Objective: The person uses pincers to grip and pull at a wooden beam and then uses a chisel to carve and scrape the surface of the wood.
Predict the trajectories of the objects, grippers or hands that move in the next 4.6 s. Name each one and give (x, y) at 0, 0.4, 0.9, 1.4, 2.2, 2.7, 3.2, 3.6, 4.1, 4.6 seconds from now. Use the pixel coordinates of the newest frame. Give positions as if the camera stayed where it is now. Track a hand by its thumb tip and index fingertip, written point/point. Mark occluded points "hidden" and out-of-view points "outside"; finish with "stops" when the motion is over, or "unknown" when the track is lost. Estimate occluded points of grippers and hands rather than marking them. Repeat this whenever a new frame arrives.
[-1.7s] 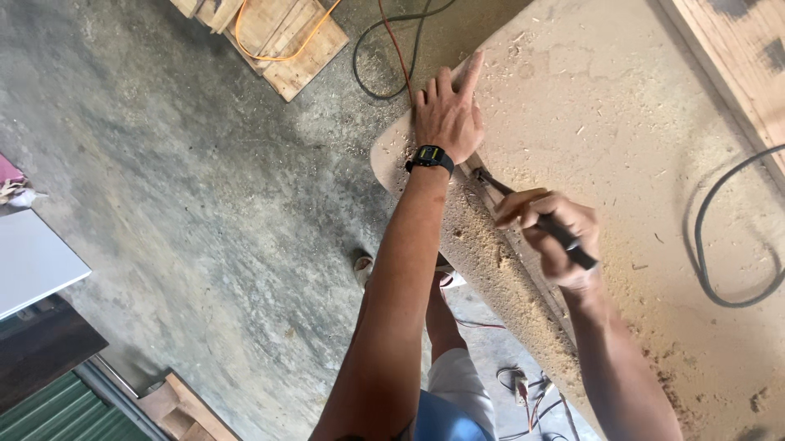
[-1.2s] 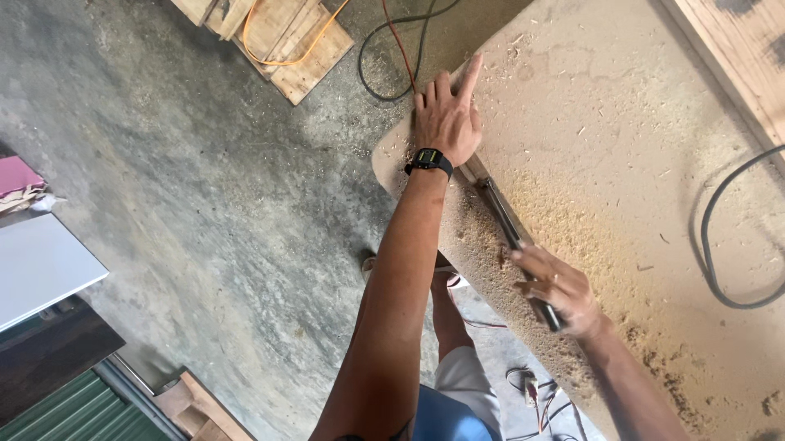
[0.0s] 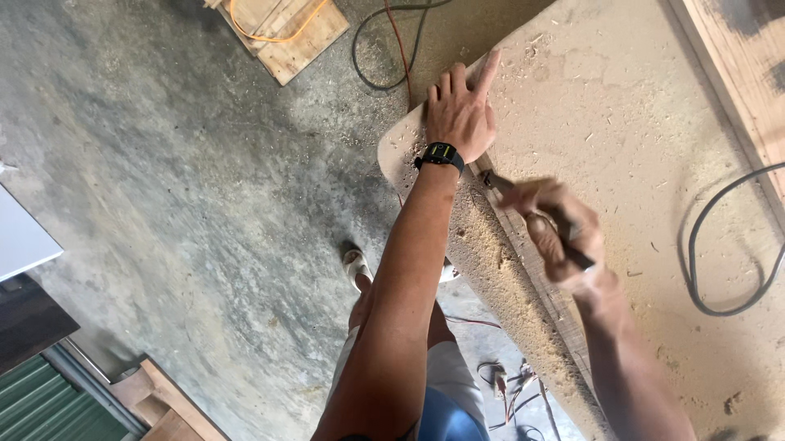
black metal pincers: (532, 211) (522, 243) (519, 241) (528, 237) (528, 185) (537, 214) (531, 237) (532, 230) (537, 237) (534, 214)
long narrow wooden beam: (532, 260) (523, 254) (532, 252) (537, 270) (499, 220) (500, 217) (520, 249) (524, 248) (538, 273) (525, 255)
right hand: (533, 221)/(518, 216) (522, 282)/(515, 277) (530, 319)/(521, 287) (528, 287)/(535, 260) (538, 202)/(512, 204) (517, 213)/(531, 221) (526, 254)/(530, 249) (532, 258)/(534, 255) (528, 241)/(516, 241) (513, 204)/(507, 226)

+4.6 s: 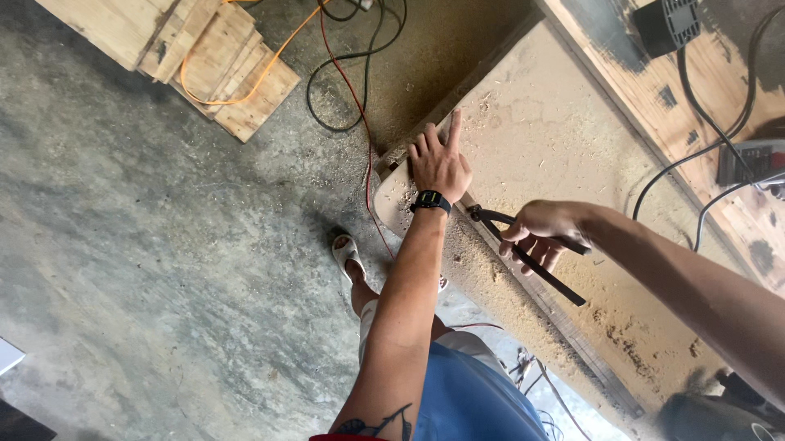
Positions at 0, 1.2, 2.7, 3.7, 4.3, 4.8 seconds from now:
black metal pincers: (521, 239) (528, 237) (643, 419) (576, 343) (569, 341) (554, 345)
long narrow wooden beam: (518, 269) (516, 264) (554, 312) (534, 288) (534, 292) (540, 295)
left hand: (458, 154)/(456, 110) (457, 152)/(457, 109) (490, 188)/(498, 165) (519, 242)/(529, 211) (522, 225)/(521, 210) (525, 219)/(528, 200)
right hand: (503, 234)/(501, 251) (517, 250)/(501, 246) outside/(602, 405) (575, 344)/(547, 333) (558, 336)/(555, 337) (546, 350)/(541, 350)

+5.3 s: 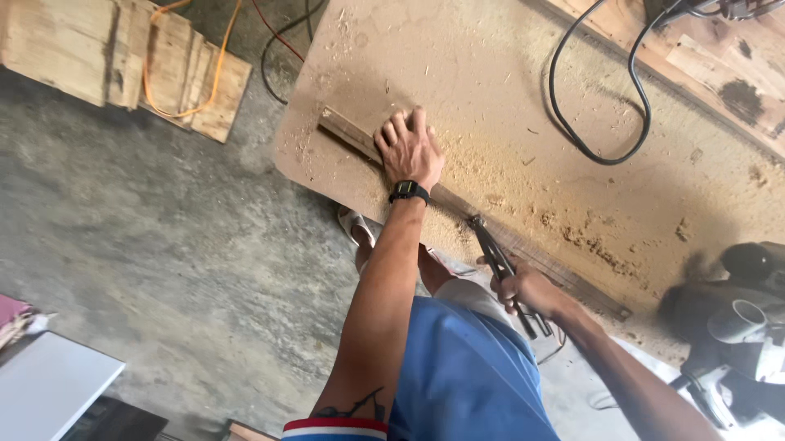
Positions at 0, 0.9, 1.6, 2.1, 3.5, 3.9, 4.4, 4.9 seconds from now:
black metal pincers: (502, 267) (524, 282) (499, 274) (473, 159) (458, 272) (506, 288) (582, 327) (565, 292)
long narrow wooden beam: (464, 211) (470, 215) (474, 215) (469, 211) (483, 219) stops
left hand: (429, 131)/(420, 116) (443, 135)/(427, 115) (462, 199)/(461, 196) (452, 214)/(459, 196) (460, 206)/(471, 193) (483, 215)/(485, 204) (491, 226)/(492, 219) (504, 248)/(494, 243)
right hand: (504, 298)/(480, 269) (512, 301)/(508, 281) (484, 292)/(481, 282) (464, 165)/(457, 173) (466, 329)/(463, 289) (557, 298)/(502, 280) (549, 371)/(583, 332) (573, 316)/(568, 250)

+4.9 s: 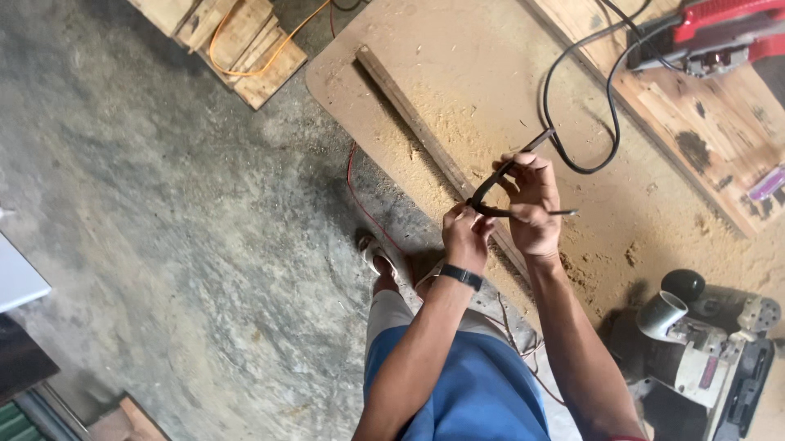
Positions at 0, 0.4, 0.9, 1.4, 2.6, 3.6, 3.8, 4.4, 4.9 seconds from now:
black metal pincers: (509, 190) (512, 160) (482, 133) (463, 148) (464, 167) (487, 220) (478, 218) (474, 198) (471, 195)
long narrow wooden beam: (456, 179) (456, 179) (445, 164) (442, 159) (441, 160) (455, 177) stops
left hand: (470, 212)/(462, 206) (433, 178)/(429, 146) (436, 165)/(436, 133) (431, 164)/(436, 133) (430, 168)/(436, 136) (430, 164)/(436, 135) (421, 165)/(436, 134) stops
right hand: (510, 209)/(520, 155) (524, 171)/(533, 116) (486, 159)/(483, 99) (458, 168)/(453, 122) (455, 167)/(456, 168) (532, 257)/(504, 216) (507, 219)/(485, 213) (481, 227)/(483, 195) (472, 228)/(477, 195)

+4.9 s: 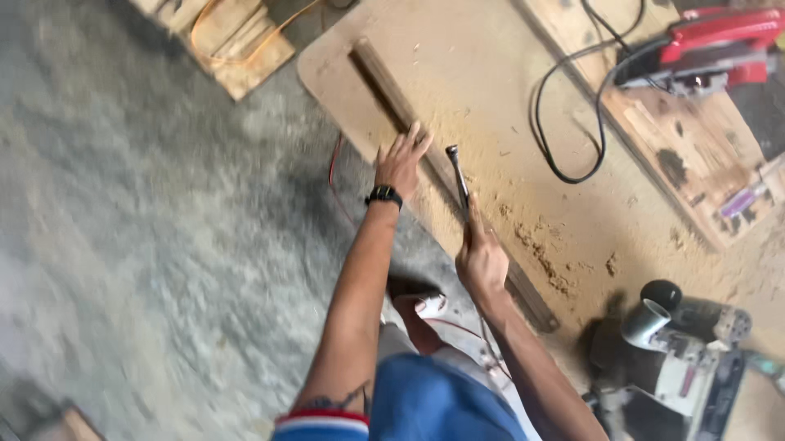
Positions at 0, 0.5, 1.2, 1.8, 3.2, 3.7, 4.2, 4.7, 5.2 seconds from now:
black metal pincers: (464, 196) (467, 208) (558, 301) (572, 257) (493, 213) (494, 218) (495, 229) (520, 250) (522, 210)
long narrow wooden beam: (446, 181) (443, 183) (458, 195) (451, 184) (444, 173) stops
left hand: (408, 167)/(431, 135) (408, 165)/(427, 141) (466, 224)/(482, 200) (461, 213)/(482, 187) (462, 209)/(479, 184) (440, 142)/(414, 102) (434, 144)/(417, 97) stops
right hand: (464, 229)/(470, 196) (478, 228)/(480, 214) (566, 319)/(563, 304) (600, 232)/(591, 239) (497, 205)/(496, 195) (490, 205)/(490, 207) (489, 230)/(489, 227) (522, 247)/(526, 262) (535, 214)/(547, 208)

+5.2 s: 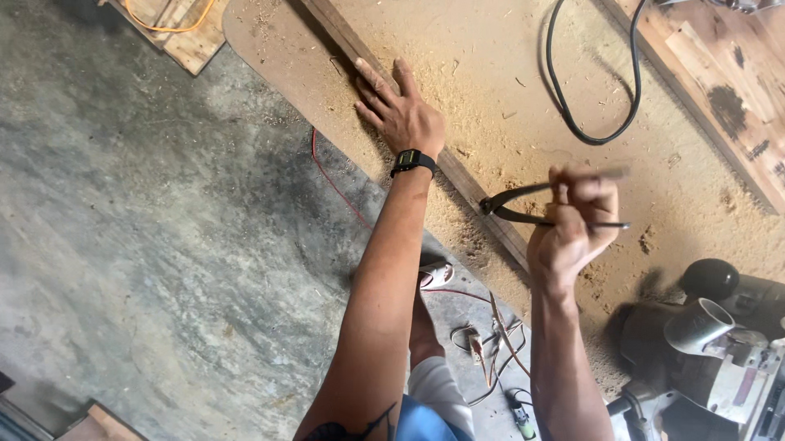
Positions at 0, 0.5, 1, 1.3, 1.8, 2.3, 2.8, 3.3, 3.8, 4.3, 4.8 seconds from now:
black metal pincers: (540, 205) (518, 207) (495, 200) (509, 183) (510, 186) (473, 175) (443, 139) (513, 254) (504, 263) (533, 192) (520, 194)
long narrow wooden beam: (438, 153) (443, 154) (443, 154) (442, 153) (431, 142) (429, 145) (429, 151) (440, 162) (443, 161) (448, 162) (451, 164)
left hand: (418, 108)/(394, 56) (419, 107)/(398, 57) (421, 108)/(398, 57) (419, 109)/(399, 58) (416, 110)/(399, 54) (420, 110)/(396, 49) (398, 81)/(396, 54) (412, 107)/(392, 48) (415, 106)/(394, 49) stops
right hand: (558, 206)/(576, 203) (517, 229)/(551, 166) (511, 188)/(518, 185) (555, 152)/(532, 141) (515, 188)/(512, 154) (472, 181)/(444, 178) (421, 107)/(412, 114) (530, 320)/(518, 290) (500, 303)/(509, 303) (528, 219)/(577, 131) (515, 228)/(554, 136)

